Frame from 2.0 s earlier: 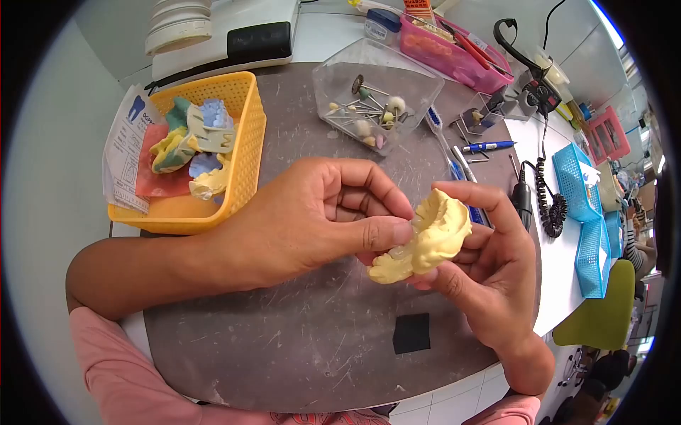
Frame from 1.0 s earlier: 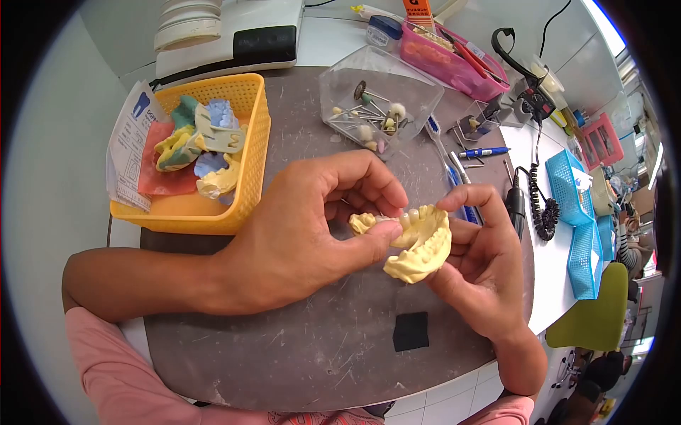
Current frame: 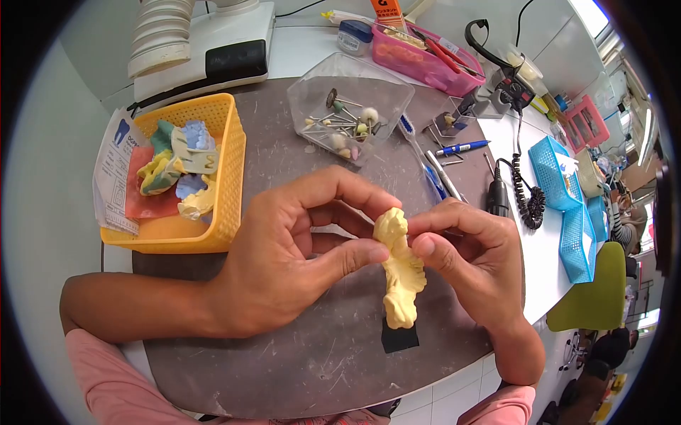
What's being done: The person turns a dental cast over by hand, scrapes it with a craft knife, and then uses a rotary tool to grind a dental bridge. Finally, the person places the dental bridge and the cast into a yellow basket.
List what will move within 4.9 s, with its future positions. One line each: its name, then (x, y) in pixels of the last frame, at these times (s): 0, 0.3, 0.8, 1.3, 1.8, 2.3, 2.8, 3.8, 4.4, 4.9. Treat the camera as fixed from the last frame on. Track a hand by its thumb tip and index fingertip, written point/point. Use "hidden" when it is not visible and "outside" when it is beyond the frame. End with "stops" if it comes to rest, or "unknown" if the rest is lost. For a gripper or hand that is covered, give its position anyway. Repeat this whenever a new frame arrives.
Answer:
yellow dental cast: (400, 266) (409, 281) (406, 283) (407, 278) (420, 217) (412, 224) (383, 229) (390, 244) stops
ivory dental bridge: hidden hidden hidden hidden (386, 203) (396, 220) hidden hidden hidden hidden
left hand: (384, 263)/(386, 202) (385, 275)/(393, 213) (388, 278)/(395, 212) (387, 281)/(398, 213) (375, 237)/(356, 185) (387, 290)/(369, 228) (390, 239)/(374, 210) (385, 249)/(380, 217) stops
right hand: (415, 241)/(405, 226) (413, 254)/(404, 242) (407, 257)/(399, 247) (409, 256)/(398, 244) (437, 248)/(412, 178) (420, 234)/(418, 181) (409, 242)/(401, 183) (406, 250)/(393, 194) (409, 248)/(396, 193) (409, 253)/(398, 195)

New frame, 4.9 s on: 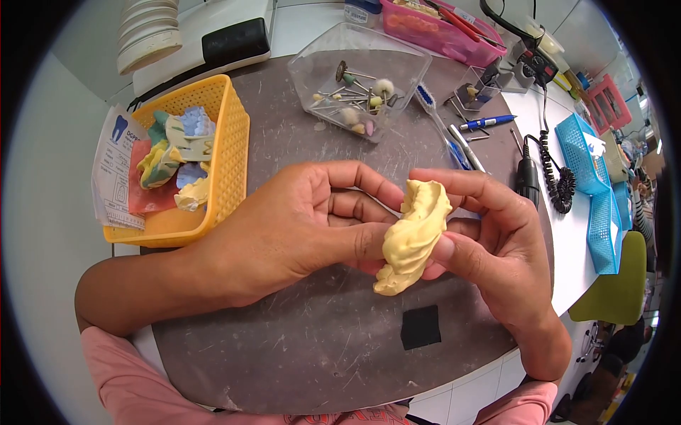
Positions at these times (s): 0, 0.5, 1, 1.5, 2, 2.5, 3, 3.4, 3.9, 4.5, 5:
yellow dental cast: (413, 236) (413, 239) (434, 248) (436, 260) (415, 256) (414, 255) (412, 244) (414, 244) (411, 244) (417, 221) (423, 219)
ivory dental bridge: hidden hidden hidden (410, 215) (380, 211) (376, 209) (395, 198) (365, 205) (402, 200) (395, 214) (388, 224)
left hand: (405, 239)/(397, 196) (404, 240)/(396, 201) (398, 231)/(396, 203) (395, 235)/(400, 206) (373, 231)/(398, 196) (382, 227)/(386, 191) (392, 217)/(380, 187) (386, 220)/(382, 198) (382, 213)/(393, 187) (385, 256)/(405, 201) (384, 250)/(384, 212)
right hand: (432, 243)/(418, 174) (429, 249)/(418, 176) (435, 264)/(438, 178) (438, 246)/(447, 172) (430, 273)/(419, 193) (429, 269)/(417, 195) (430, 251)/(414, 189) (433, 252)/(417, 191) (428, 252)/(431, 202) (473, 198)/(440, 216) (471, 190)/(431, 224)

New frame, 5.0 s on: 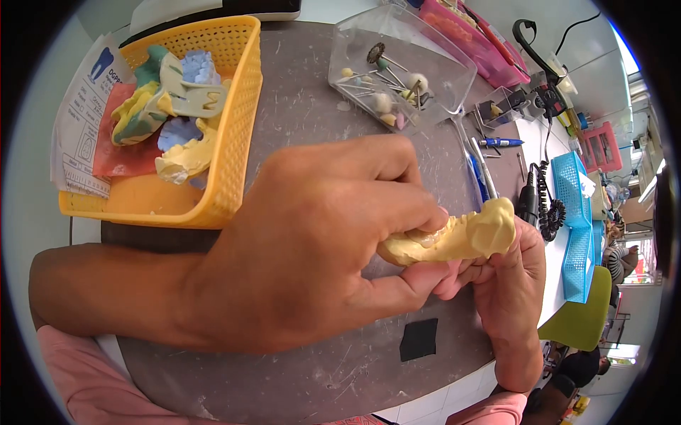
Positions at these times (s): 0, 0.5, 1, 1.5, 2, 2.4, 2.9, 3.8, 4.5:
yellow dental cast: (460, 236) (482, 229) (452, 258) (454, 272) (455, 274) (454, 272) (469, 239) (458, 217) (456, 219)
ivory dental bridge: (426, 236) (424, 233) (423, 230) (422, 226) (427, 228) (424, 227) (460, 259) hidden hidden
left hand: (412, 263)/(426, 222) (413, 260)/(421, 229) (416, 235)/(454, 198) (415, 242)/(451, 207) (420, 237)/(449, 211) (418, 243)/(447, 208) (449, 243)/(435, 215) (443, 274)/(444, 156) (448, 276)/(444, 157)
right hand: (513, 216)/(457, 240) (509, 215)/(449, 236) (462, 263)/(459, 205) (458, 298)/(469, 224) (460, 299)/(470, 229) (459, 296)/(468, 226) (497, 221)/(484, 172) (459, 260)/(463, 231) (458, 262)/(460, 231)

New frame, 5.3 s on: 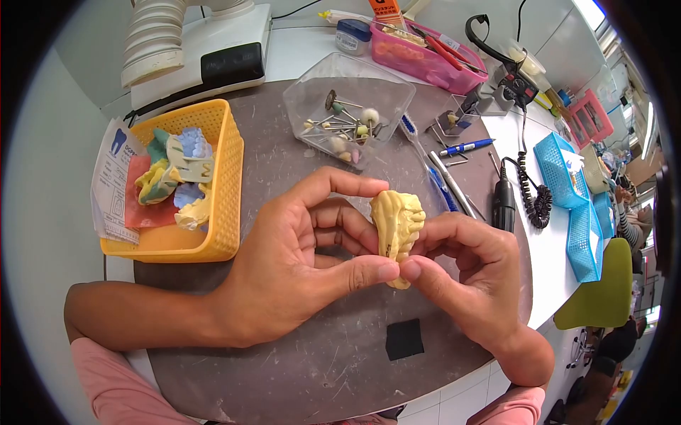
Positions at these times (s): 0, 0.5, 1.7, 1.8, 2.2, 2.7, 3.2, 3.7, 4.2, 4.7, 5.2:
yellow dental cast: (397, 228) (398, 229) (397, 229) (397, 229) (398, 232) (398, 232) (397, 233) (396, 232) (386, 220) (395, 269) (391, 268)
ivory dental bridge: hidden hidden hidden hidden hidden hidden (406, 256) (406, 253) (396, 234) (404, 263) (398, 261)
left hand: (395, 273)/(381, 180) (394, 273)/(381, 181) (395, 271)/(379, 181) (394, 270)/(380, 182) (394, 273)/(380, 182) (395, 273)/(381, 184) (391, 270)/(382, 186) (388, 257)/(380, 183) (387, 248)/(375, 169) (375, 296)/(399, 232) (373, 299)/(388, 239)
right hand: (408, 262)/(403, 237) (411, 258)/(406, 235) (410, 257)/(404, 235) (409, 257)/(403, 235) (405, 264)/(402, 239) (404, 264)/(402, 239) (414, 249)/(407, 232) (415, 249)/(408, 230) (401, 269)/(399, 223) (427, 299)/(413, 241) (425, 292)/(420, 253)

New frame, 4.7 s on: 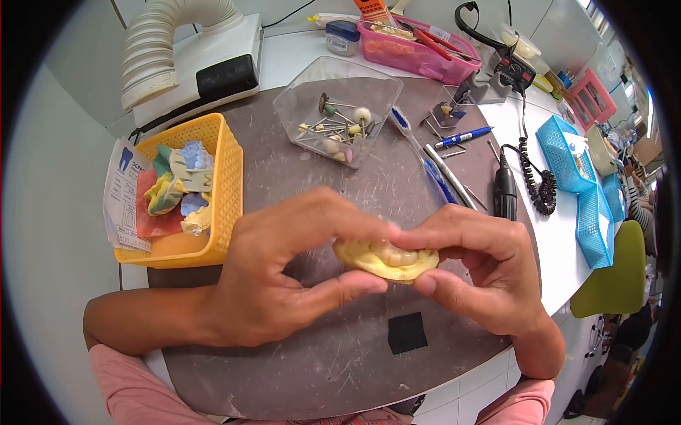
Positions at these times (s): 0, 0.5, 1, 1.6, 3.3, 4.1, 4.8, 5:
left hand: (369, 290)/(384, 226) (368, 293)/(377, 234) (368, 293)/(375, 241) (366, 293)/(371, 235) (366, 291)/(373, 243) (376, 276)/(373, 240) (373, 269)/(372, 250) (373, 269)/(372, 250)
right hand: (419, 291)/(402, 235) (418, 285)/(412, 246) (418, 285)/(411, 248) (410, 296)/(408, 237) (409, 298)/(409, 244) (408, 278)/(407, 219) (404, 275)/(400, 217) (405, 274)/(401, 217)

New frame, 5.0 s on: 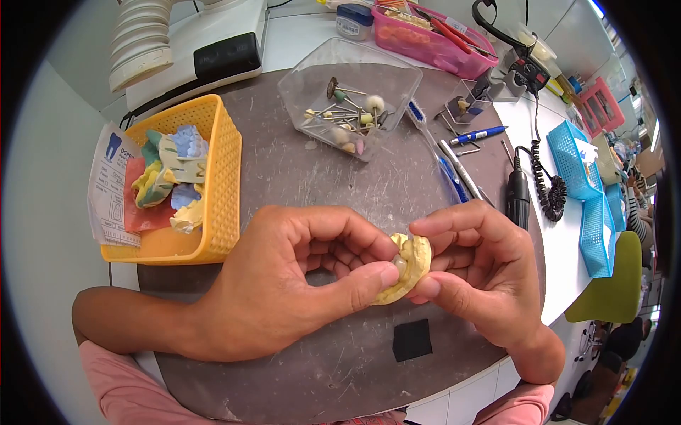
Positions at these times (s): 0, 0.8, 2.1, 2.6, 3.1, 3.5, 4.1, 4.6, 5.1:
yellow dental cast: (410, 269) (412, 269) (403, 293) (405, 291) (380, 278) (381, 246) (332, 399) stops
ivory dental bridge: (399, 266) (403, 266) (398, 280) (393, 281) (322, 222) (324, 210) stops
silver craft knife: (462, 170) (462, 170) (509, 294) (481, 290) (471, 289) (522, 329) outside outside outside
left hand: (389, 279)/(386, 256) (392, 285)/(389, 256) (365, 311)/(401, 271) (373, 302)/(398, 271) (322, 234)/(356, 201) (373, 322)/(421, 287) (331, 394)/(361, 372) stops
right hand: (421, 285)/(419, 221) (422, 285)/(418, 219) (483, 270)/(489, 264) (431, 303)/(456, 279) (439, 292)/(451, 285) (513, 359)/(494, 294) (363, 416)/(379, 421) (349, 416)/(365, 418) (347, 416)/(361, 417)

